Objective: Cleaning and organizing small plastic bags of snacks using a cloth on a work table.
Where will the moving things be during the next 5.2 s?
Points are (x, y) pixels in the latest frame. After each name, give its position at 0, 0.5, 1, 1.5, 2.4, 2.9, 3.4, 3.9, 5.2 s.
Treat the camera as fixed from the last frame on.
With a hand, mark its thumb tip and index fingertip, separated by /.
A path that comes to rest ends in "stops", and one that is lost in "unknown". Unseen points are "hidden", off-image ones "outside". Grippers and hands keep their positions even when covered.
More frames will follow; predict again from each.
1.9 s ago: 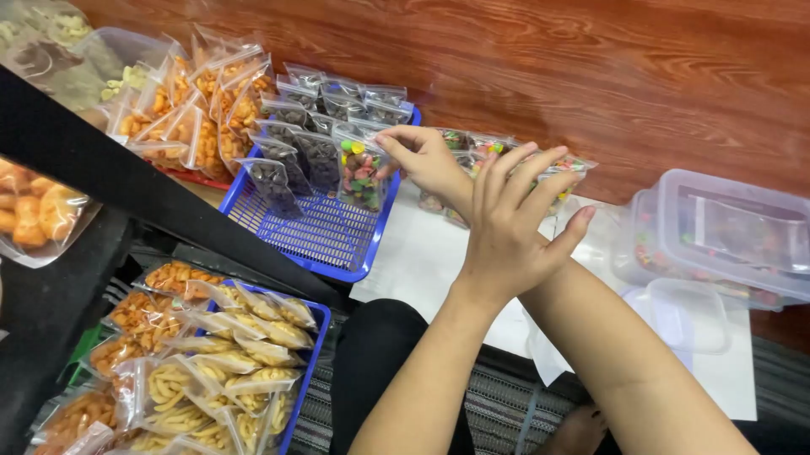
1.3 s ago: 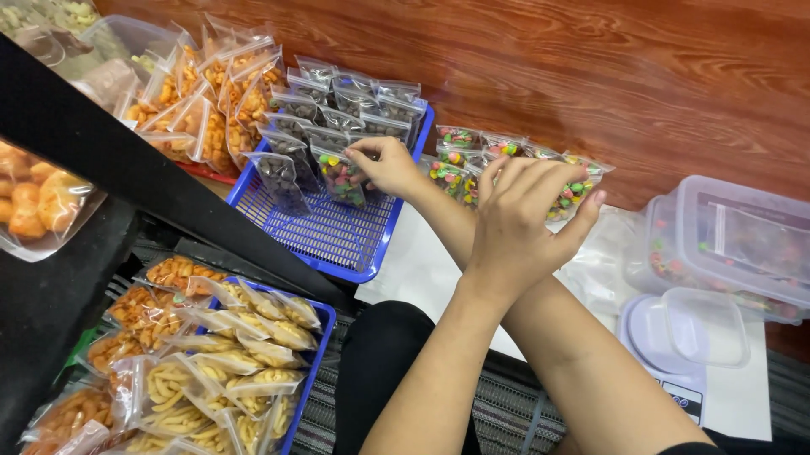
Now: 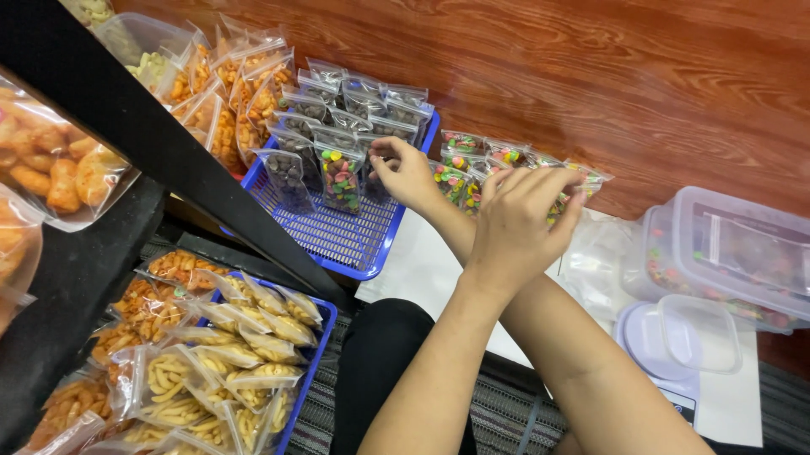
small zip bag of colorful candy: (571, 203) (570, 202) (569, 200) (701, 291) (718, 272) (740, 252) (747, 237) (789, 220) outside
white wiping cloth: (578, 342) (578, 342) (578, 342) (578, 342) (578, 342) (554, 316) (687, 263) (709, 240) (753, 223)
left hand: (579, 199)/(583, 184) (547, 195)/(534, 164) (535, 216)/(530, 181) (622, 248)/(626, 247) (630, 244)/(609, 235) (611, 224)/(590, 228) (639, 251)/(616, 208) (640, 260)/(644, 212) (615, 205)/(639, 239)
right hand: (376, 158)/(372, 146) (513, 198)/(505, 174) (548, 208)/(549, 204) (636, 262)/(634, 258) (662, 231)/(634, 235) (566, 336)/(550, 324) (673, 274)/(646, 239) (640, 256)/(641, 219) (670, 222)/(685, 219)

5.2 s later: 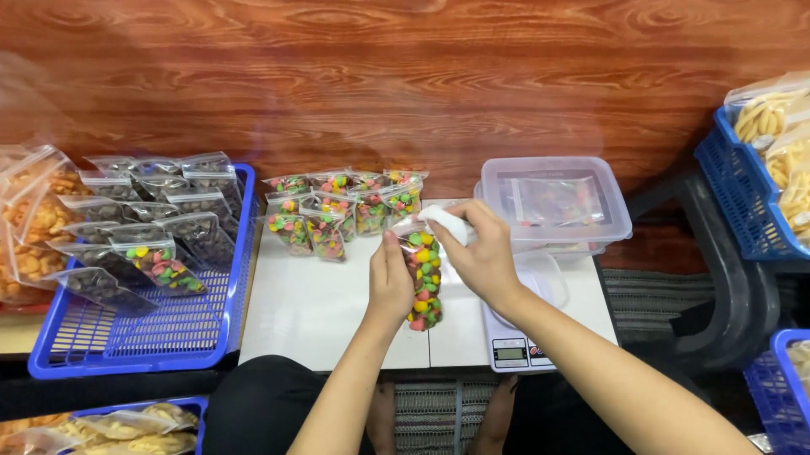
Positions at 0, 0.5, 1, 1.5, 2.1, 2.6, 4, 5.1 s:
small zip bag of colorful candy: (423, 274) (426, 289) (422, 270) (418, 272) (420, 289) (414, 288) (406, 282) (400, 276)
white wiping cloth: (447, 225) (434, 243) (472, 206) (435, 234) (436, 239) (433, 245) (410, 307) (410, 348)
left hand: (381, 227)/(420, 245) (398, 226)/(433, 253) (406, 227)/(412, 217) (387, 217)/(429, 230) (400, 232)/(421, 270) (389, 222)/(424, 258) (360, 224)/(440, 237) (373, 216)/(420, 235)
right hand: (433, 223)/(441, 218) (415, 246)/(426, 240) (460, 204)/(466, 205) (424, 231)/(428, 217) (427, 237)/(426, 227) (428, 247)/(427, 234) (409, 312)/(407, 293) (403, 354)/(393, 329)

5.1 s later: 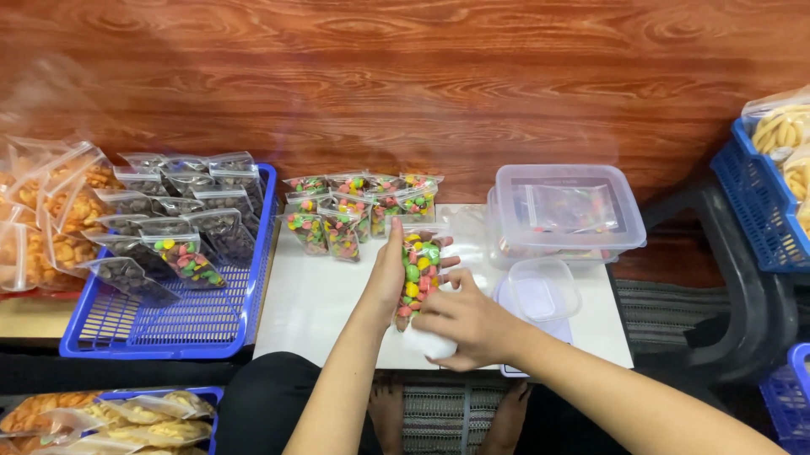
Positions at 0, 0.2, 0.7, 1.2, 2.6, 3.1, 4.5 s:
small zip bag of colorful candy: (419, 274) (432, 302) (438, 264) (444, 282) (432, 277) (406, 262) (436, 292)
white wiping cloth: (430, 341) (457, 261) (470, 238) (489, 223) (428, 317) (434, 344) (472, 324)
left hand: (395, 215)/(440, 236) (431, 227)/(469, 257) (428, 233)/(404, 214) (447, 234)/(457, 252) (413, 225)/(457, 242) (365, 197)/(417, 227) (417, 232)/(423, 253)
right hand: (420, 351)/(411, 326) (444, 274)/(447, 256) (474, 221)/(467, 213) (479, 219)/(488, 200) (428, 334)/(420, 316) (428, 356)/(420, 342) (457, 227)/(457, 258)

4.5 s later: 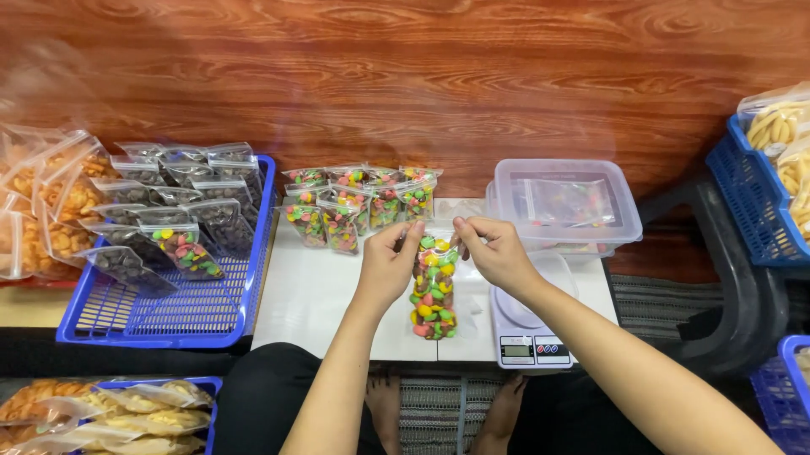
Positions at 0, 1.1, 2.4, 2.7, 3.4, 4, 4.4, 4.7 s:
small zip bag of colorful candy: (434, 283) (225, 218) (206, 287) (199, 311) (195, 280) (221, 249) (213, 251) (210, 273)
left hand: (415, 224)/(422, 245) (388, 261)/(350, 216) (379, 251)/(369, 236) (368, 248)/(359, 240) (341, 251)/(335, 239) (347, 251)/(342, 238) (348, 250)/(343, 239) (340, 254)/(335, 242)
right hand: (455, 219)/(455, 250) (248, 190)/(245, 194) (299, 218)/(291, 214) (222, 301)/(201, 293) (184, 289)/(173, 279) (226, 236)/(220, 219) (223, 233)/(222, 219) (186, 261)/(181, 257)

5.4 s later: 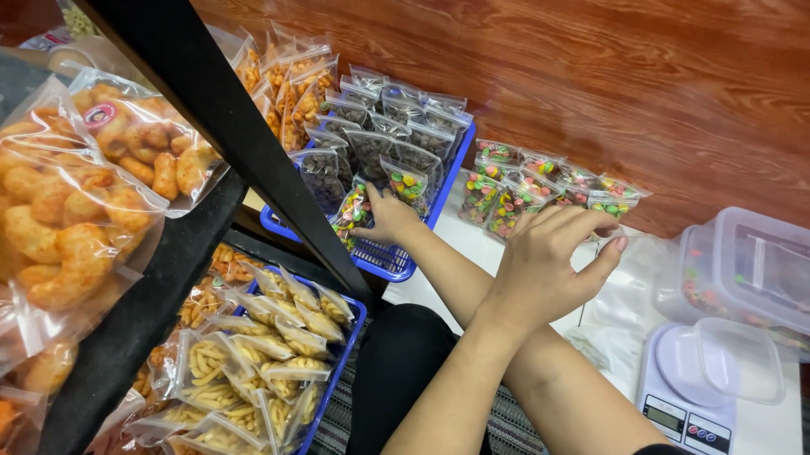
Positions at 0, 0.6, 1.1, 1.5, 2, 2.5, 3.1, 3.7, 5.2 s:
small zip bag of colorful candy: (351, 214) (355, 210) (365, 182) (373, 171) (372, 170) (376, 171) stops
small zip bag of colorful candy: (610, 206) (610, 206) (610, 206) (610, 206) (610, 206) (610, 206) (610, 206) (619, 220) (649, 337)
white wiping cloth: (600, 349) (600, 349) (600, 349) (600, 349) (600, 349) (600, 349) (600, 349) (600, 349) (640, 315)
left hand: (618, 242)/(619, 228) (624, 241)/(624, 228) (622, 229)/(625, 224) (619, 226)/(618, 222) (619, 225)/(617, 223) (619, 228)/(618, 224) (565, 211)/(562, 200) (593, 239)/(589, 229) (578, 283)/(572, 274)
right hand: (348, 235)/(367, 185) (360, 212)/(381, 195) (369, 182)/(371, 155) (384, 175)/(381, 143) (393, 167)/(389, 144) (397, 164)/(390, 140) (598, 200)/(596, 180) (612, 225)/(610, 193) (640, 325)/(620, 296)

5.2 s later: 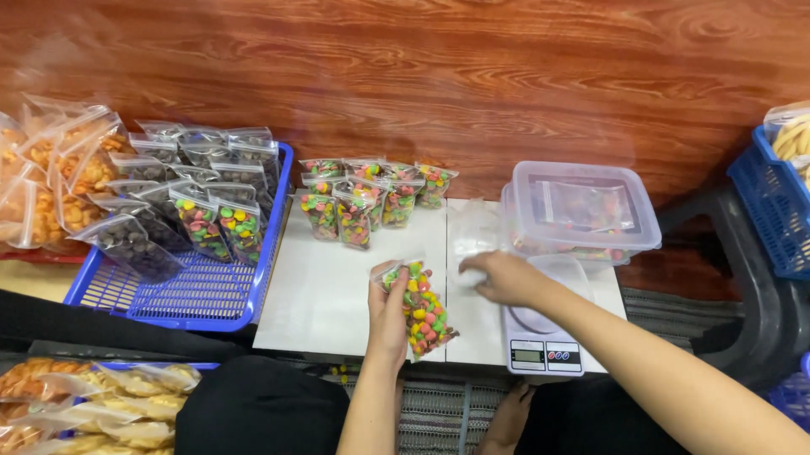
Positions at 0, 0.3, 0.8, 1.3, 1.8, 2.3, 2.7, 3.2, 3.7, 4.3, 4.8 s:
small zip bag of colorful candy: (420, 310) (445, 314) (452, 311) (453, 316) (452, 310) (452, 314) (450, 315) (460, 320) (452, 308) (455, 307) (455, 295)
white wiping cloth: (473, 281) (449, 288) (449, 266) (452, 267) (479, 252) (444, 282) (448, 275) (449, 272) (462, 259) (480, 243) (471, 253)
left hand: (403, 273)/(400, 266) (421, 262)/(450, 267) (419, 267)/(449, 267) (414, 269)/(431, 255) (396, 258)/(428, 245) (410, 268)/(441, 251) (420, 268)/(441, 273) (434, 270)/(459, 266) (433, 268)/(448, 257) (416, 264)/(444, 261) (437, 271)/(409, 248)
right hand: (479, 288)/(460, 269) (447, 303)/(434, 277) (448, 274)/(446, 261) (444, 274)/(445, 265) (470, 257)/(469, 258) (441, 296)/(428, 281) (445, 280)/(436, 271) (452, 281)/(440, 266) (459, 266)/(452, 260) (475, 252)/(468, 243) (461, 260)/(461, 268)

